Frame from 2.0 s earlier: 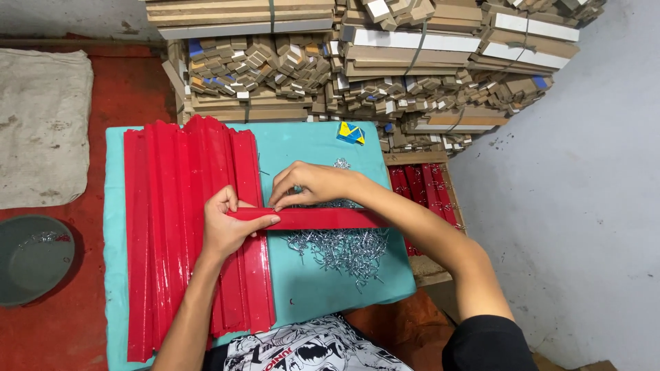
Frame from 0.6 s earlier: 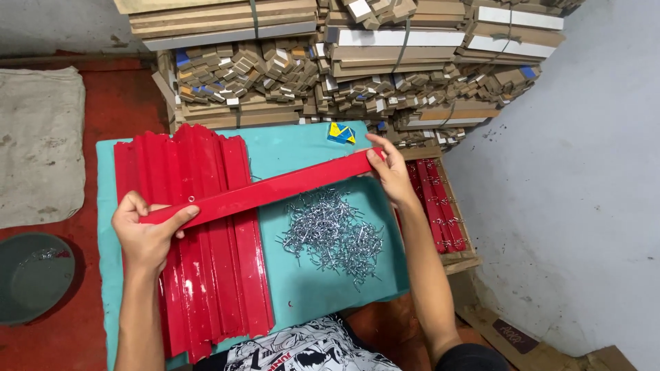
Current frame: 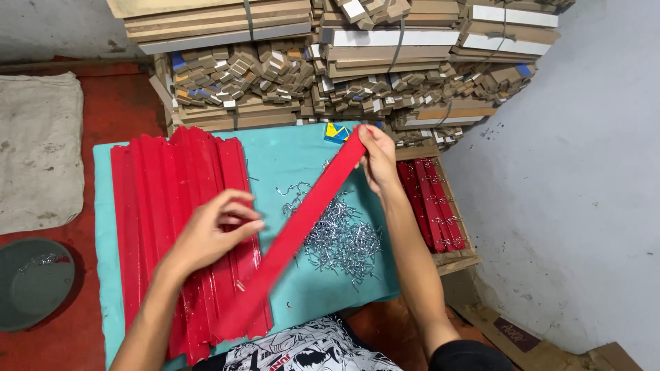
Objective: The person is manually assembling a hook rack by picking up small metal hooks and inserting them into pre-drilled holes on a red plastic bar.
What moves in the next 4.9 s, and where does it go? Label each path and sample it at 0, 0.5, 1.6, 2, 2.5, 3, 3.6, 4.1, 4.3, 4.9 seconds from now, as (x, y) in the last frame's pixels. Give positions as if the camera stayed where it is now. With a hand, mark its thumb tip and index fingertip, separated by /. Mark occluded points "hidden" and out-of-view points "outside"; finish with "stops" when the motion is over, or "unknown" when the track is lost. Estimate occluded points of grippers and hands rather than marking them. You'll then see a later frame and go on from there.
long red plastic bar: (296, 231) (278, 221) (264, 236) (266, 238) (267, 239) (268, 241) (260, 236) (263, 236) stops
small metal hook: hidden hidden (274, 131) (254, 128) (251, 130) (246, 135) (234, 138) (240, 139) stops
left hand: (261, 230)/(254, 200) (286, 159)/(266, 126) (256, 171)/(228, 144) (259, 171)/(235, 143) (260, 172)/(235, 144) (261, 174)/(237, 146) (251, 177)/(223, 149) (257, 189)/(229, 161) stops
right hand: (361, 128)/(353, 129) (277, 111)/(277, 103) (270, 140)/(280, 107) (253, 135)/(253, 114) (253, 135)/(251, 117) (248, 145)/(244, 136) (275, 189)/(272, 179) (283, 188)/(280, 188) (282, 185)/(281, 186) (268, 169)/(275, 177)

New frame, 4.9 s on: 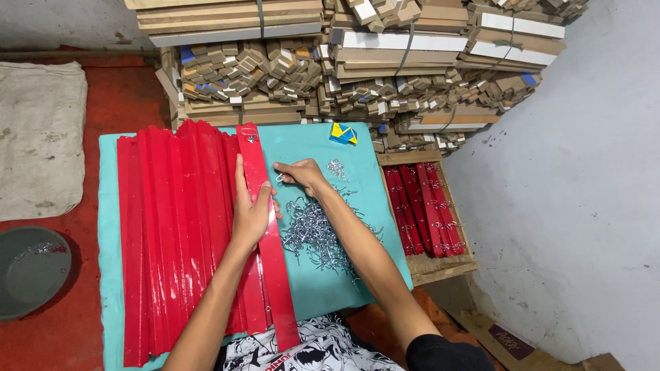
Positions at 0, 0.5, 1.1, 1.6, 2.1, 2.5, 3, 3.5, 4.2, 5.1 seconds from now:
long red plastic bar: (269, 235) (269, 236) (265, 233) (272, 232) (276, 232) (276, 232) (276, 232) (277, 235) (279, 235) (280, 214)
small metal hook: (251, 136) (248, 136) (243, 136) (256, 133) (264, 134) (263, 135) (262, 136) (263, 137) (267, 137) (271, 112)
small metal hook: (279, 177) (274, 174) (264, 174) (284, 157) (277, 169) (277, 167) (272, 174) (277, 176) (273, 180) (274, 160)
left hand: (267, 185)/(240, 157) (266, 185)/(240, 157) (262, 183)/(234, 157) (279, 193)/(244, 152) (286, 194)/(251, 156) (286, 194)/(251, 158) (287, 200)/(248, 158) (290, 202)/(252, 159) (292, 204)/(256, 157) (295, 204)/(262, 165)
right hand: (275, 165)/(281, 173) (274, 171)/(275, 165) (266, 180)/(258, 175) (280, 162)/(283, 142) (272, 174)/(277, 157) (273, 173)/(279, 157) (270, 177)/(274, 167) (272, 179)/(278, 171) (270, 183)/(275, 175) (277, 143)/(278, 155)

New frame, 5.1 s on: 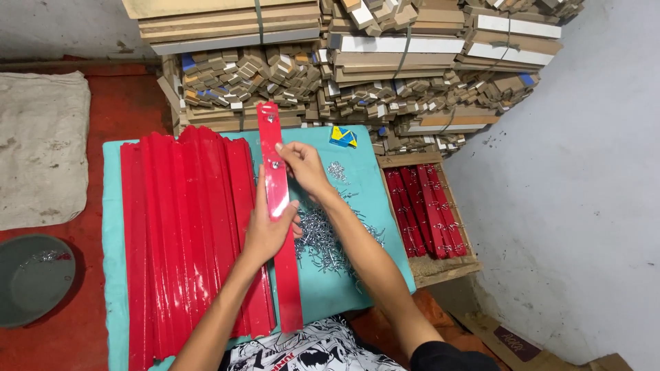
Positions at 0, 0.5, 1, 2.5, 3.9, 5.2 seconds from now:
long red plastic bar: (280, 216) (278, 189) (267, 182) (269, 189) (260, 173) (276, 180)
small metal hook: (270, 116) (272, 89) (259, 83) (263, 92) (249, 72) (268, 79)
small metal hook: (274, 164) (275, 132) (264, 127) (266, 132) (255, 117) (273, 123)
small metal hook: hidden hidden hidden (305, 160) (305, 150) (283, 168)
left hand: (295, 206)/(262, 168) (294, 214)/(265, 177) (284, 204)/(253, 166) (287, 208)/(256, 170) (279, 199)/(247, 160) (294, 208)/(262, 165)
right hand: (277, 147)/(278, 159) (279, 117)/(281, 133) (323, 183)/(324, 188) (302, 157)/(300, 156) (305, 151)/(306, 144) (283, 168)/(287, 162)

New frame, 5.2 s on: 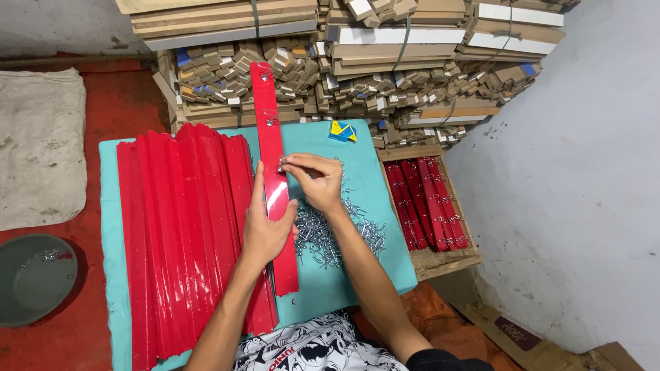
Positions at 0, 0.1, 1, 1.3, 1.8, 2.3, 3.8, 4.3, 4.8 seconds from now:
long red plastic bar: (275, 178) (275, 179) (278, 173) (280, 176) (277, 145) (264, 141) (265, 150) (265, 156) (264, 158)
small metal hook: (264, 75) (263, 76) (272, 67) (266, 71) (271, 44) (252, 37) (255, 55) (253, 62) (251, 63)
small metal hook: (270, 121) (269, 121) (276, 116) (274, 118) (275, 90) (258, 84) (260, 98) (258, 104) (257, 105)
small metal hook: (282, 166) (280, 168) (280, 171) (281, 169) (277, 141) (264, 138) (265, 145) (263, 149) (263, 151)
left hand: (293, 206)/(260, 163) (293, 206)/(259, 164) (297, 208)/(263, 161) (301, 209)/(263, 162) (299, 215)/(268, 185) (290, 210)/(255, 179) (292, 214)/(258, 187) stops
right hand: (282, 166)/(286, 160) (278, 169)/(281, 163) (304, 156)/(301, 144) (278, 154)/(275, 149) (280, 126)/(277, 122) (325, 181)/(324, 178) (314, 165)/(316, 158) (310, 171)/(313, 164) (312, 166)/(315, 148)

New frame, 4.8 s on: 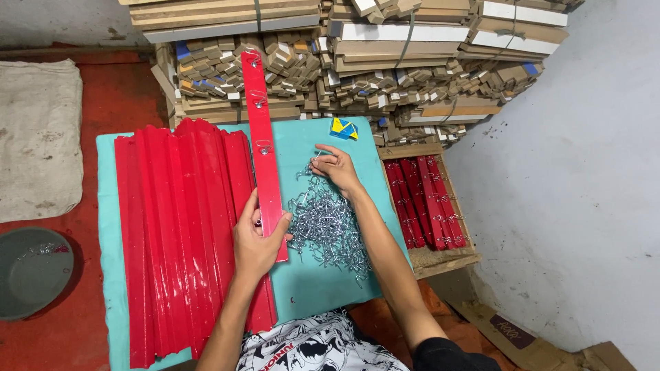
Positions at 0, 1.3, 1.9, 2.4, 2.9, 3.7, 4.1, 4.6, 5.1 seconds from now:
long red plastic bar: (265, 156) (261, 156) (258, 148) (256, 143) (262, 142) (262, 142) (263, 137) (267, 133) (267, 124)
small metal hook: (254, 59) (246, 62) (239, 51) (239, 43) (247, 40) (250, 42) (250, 31) (248, 28) (260, 24)
small metal hook: (259, 102) (253, 103) (248, 93) (246, 87) (254, 86) (256, 86) (256, 79) (256, 75) (263, 69)
small metal hook: (264, 148) (260, 149) (258, 141) (255, 135) (262, 134) (263, 135) (263, 132) (265, 127) (268, 118)
small metal hook: (313, 161) (328, 173) (313, 163) (286, 179) (280, 180) (272, 186) (269, 187) (274, 181) (272, 170)
left hand: (290, 217)/(259, 189) (289, 217)/(256, 190) (289, 217)/(251, 184) (289, 212)/(252, 180) (292, 211)/(256, 177) (284, 214)/(253, 178) (289, 212)/(257, 174) (303, 222)/(258, 172) (300, 230)/(277, 191)
right hand: (312, 164)/(316, 146) (332, 181)/(328, 175) (305, 175)/(306, 149) (283, 180)/(285, 156) (278, 185)/(278, 166) (267, 191)/(264, 173) (284, 181)/(295, 143) (270, 163)/(267, 159) (281, 153)/(275, 150)

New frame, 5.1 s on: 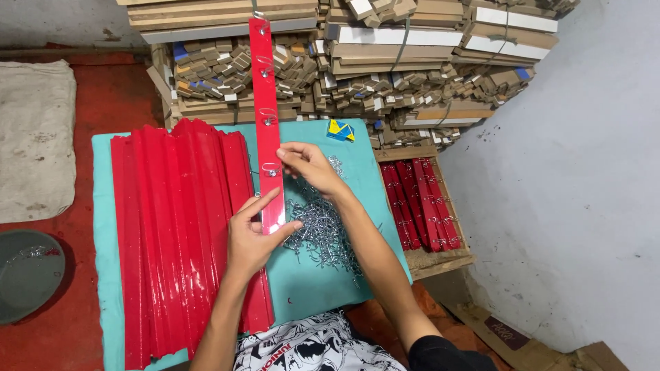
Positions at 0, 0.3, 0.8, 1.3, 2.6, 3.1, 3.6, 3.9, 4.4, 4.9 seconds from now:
long red plastic bar: (267, 125) (261, 130) (258, 131) (263, 130) (260, 129) (258, 123) (259, 122) (258, 120) (256, 120) (254, 126)
small metal hook: (261, 27) (249, 38) (243, 38) (251, 39) (247, 37) (241, 30) (244, 30) (242, 25) (240, 27) (237, 36)
small metal hook: (264, 70) (255, 77) (251, 78) (257, 78) (253, 76) (249, 69) (251, 68) (249, 65) (247, 66) (245, 74)
small metal hook: (268, 118) (261, 122) (258, 123) (264, 122) (261, 121) (258, 114) (259, 113) (258, 111) (256, 112) (254, 118)
small metal hook: hidden hidden (294, 176) (302, 166) (319, 166) (291, 197) (286, 198) (281, 205) (274, 208) (275, 212)
left hand: (299, 229)/(276, 190) (298, 226)/(273, 190) (293, 224)/(270, 192) (298, 224)/(274, 191) (295, 224)/(270, 189) (300, 222)/(269, 179) stops
right hand: (280, 154)/(274, 150) (310, 168)/(305, 168) (295, 177)/(293, 175) (301, 165)/(304, 162) (318, 179)/(313, 167) (294, 202)/(297, 188) (286, 204)/(289, 194) (284, 209)/(284, 207) (279, 213)/(277, 212) (277, 217)/(274, 213)

